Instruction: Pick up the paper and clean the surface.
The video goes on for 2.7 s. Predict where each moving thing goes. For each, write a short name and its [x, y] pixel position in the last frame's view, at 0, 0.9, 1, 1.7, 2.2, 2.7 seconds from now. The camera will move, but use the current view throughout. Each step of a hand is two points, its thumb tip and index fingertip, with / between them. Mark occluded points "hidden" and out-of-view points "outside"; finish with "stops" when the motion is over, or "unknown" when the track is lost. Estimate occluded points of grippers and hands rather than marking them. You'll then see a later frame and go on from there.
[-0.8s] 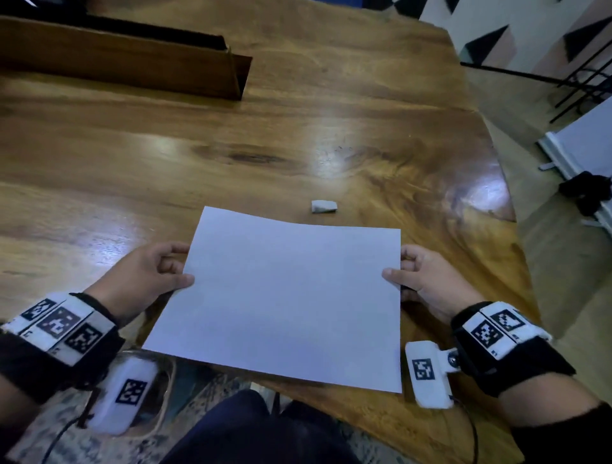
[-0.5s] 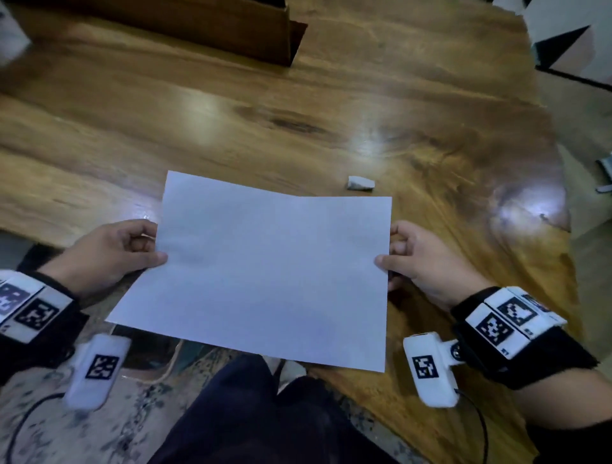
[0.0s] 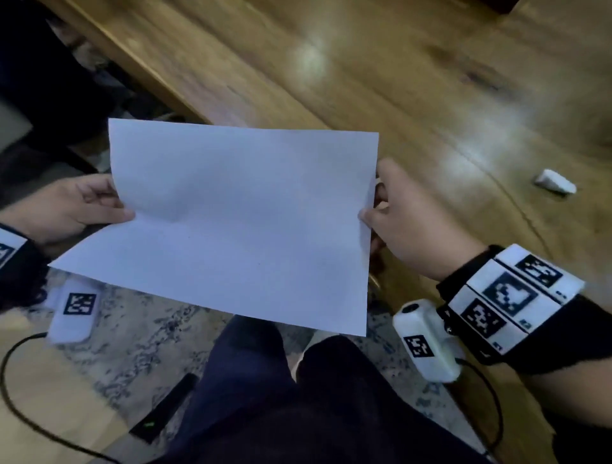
white sheet of paper: [244, 225] [136, 268] [141, 273] [152, 280] [158, 284] [159, 282]
left hand: [149, 219]/[149, 199] [81, 307]/[87, 293] [89, 313]/[95, 298] [116, 311]/[125, 298] [125, 315]/[131, 301] [127, 308]/[133, 289]
right hand: [366, 204]/[358, 184] [192, 217]/[191, 214] [196, 224]/[196, 222] [179, 276]/[173, 252] [195, 275]/[203, 262] [179, 273]/[182, 252]

